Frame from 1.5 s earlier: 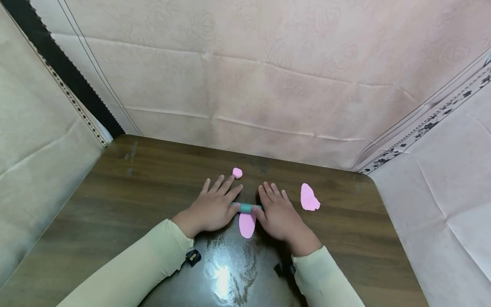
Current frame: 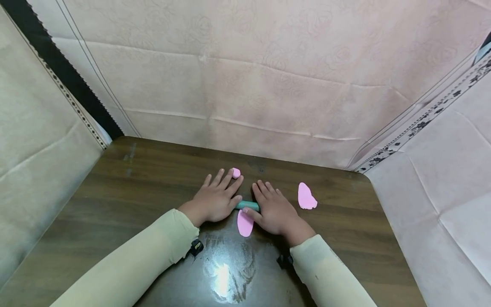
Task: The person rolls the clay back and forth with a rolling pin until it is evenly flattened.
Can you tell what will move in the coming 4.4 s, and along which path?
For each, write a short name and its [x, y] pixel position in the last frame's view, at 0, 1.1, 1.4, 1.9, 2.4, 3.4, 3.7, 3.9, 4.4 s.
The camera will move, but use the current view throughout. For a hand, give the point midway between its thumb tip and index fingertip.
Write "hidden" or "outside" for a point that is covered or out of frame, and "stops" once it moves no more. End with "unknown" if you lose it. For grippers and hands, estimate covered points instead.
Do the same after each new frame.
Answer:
teal rolling pin: [245, 206] [241, 219] [240, 225] [240, 233] [240, 233] [241, 221] [241, 216] [242, 212] [238, 203]
left hand: [240, 187] [236, 222] [234, 235] [229, 255] [231, 255] [237, 221] [238, 210] [240, 204] [243, 190]
right hand: [247, 197] [243, 231] [242, 246] [242, 263] [239, 261] [246, 223] [246, 212] [247, 205] unknown

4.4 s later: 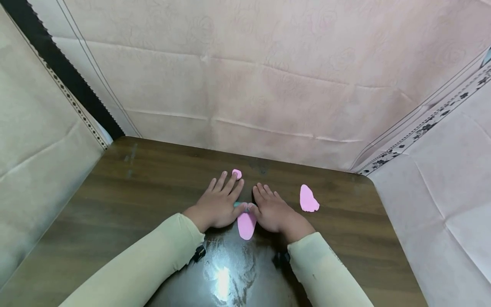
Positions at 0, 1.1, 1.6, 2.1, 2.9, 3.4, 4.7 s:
teal rolling pin: [239, 205] [244, 210] [244, 221] [243, 232] [243, 234] [243, 225] [242, 208]
left hand: [244, 192] [245, 202] [242, 221] [239, 250] [236, 260] [239, 235] unknown

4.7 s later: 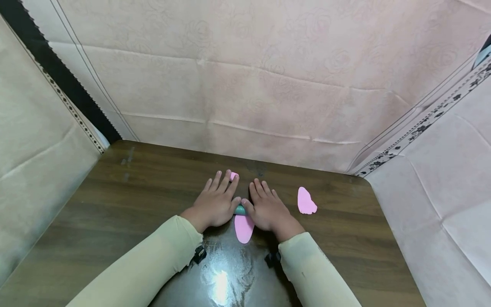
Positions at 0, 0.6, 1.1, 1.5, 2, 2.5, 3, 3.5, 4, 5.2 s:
teal rolling pin: [240, 211] [240, 216] [241, 222] [240, 229] [240, 238] [240, 234] [240, 222] [241, 214] hidden [240, 234]

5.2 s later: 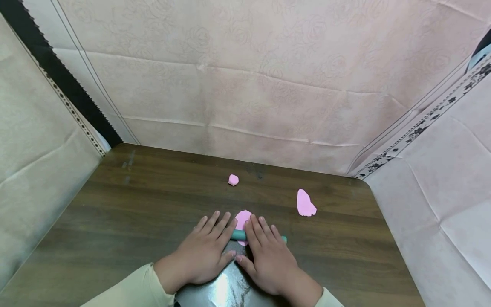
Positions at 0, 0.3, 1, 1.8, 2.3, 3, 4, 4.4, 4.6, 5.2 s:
teal rolling pin: [240, 235] [239, 242] [241, 231] [243, 213] [243, 209] [244, 218] [243, 237] [242, 242] [242, 244] [242, 239]
left hand: [235, 236] [234, 253] [239, 226] [241, 189] unknown
right hand: [240, 238] [239, 253] [244, 227] [251, 193] [251, 187] [250, 202] [249, 242] [249, 254] [249, 258] [249, 247]

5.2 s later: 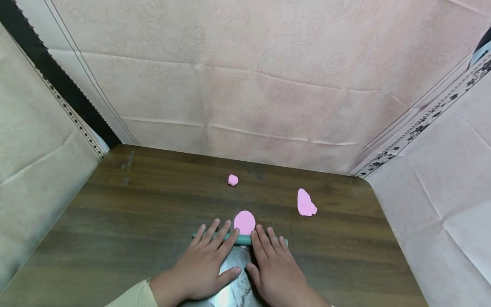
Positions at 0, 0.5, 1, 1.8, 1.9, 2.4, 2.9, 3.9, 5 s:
teal rolling pin: [242, 240] [241, 227] [242, 218] [247, 209] [247, 207] stops
left hand: [238, 249] [239, 221] [240, 196] [243, 202] [241, 207] [241, 204] stops
right hand: [248, 248] [247, 221] [248, 200] [250, 188] [249, 188] [247, 211] [245, 245] [239, 243] [240, 241]

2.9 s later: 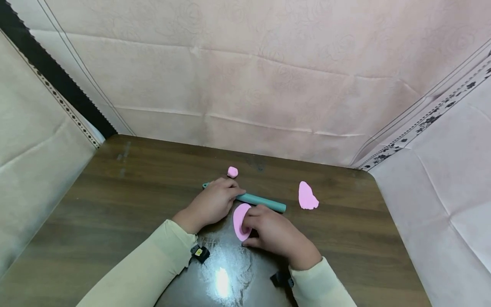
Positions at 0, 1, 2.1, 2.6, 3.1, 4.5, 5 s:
flat oval of pink clay: [240, 222] [239, 220] [239, 221] [240, 221] [240, 221] [240, 207] [238, 211]
right hand: [243, 240] [237, 238] [238, 236] [242, 236] [243, 232] [233, 233] [237, 230]

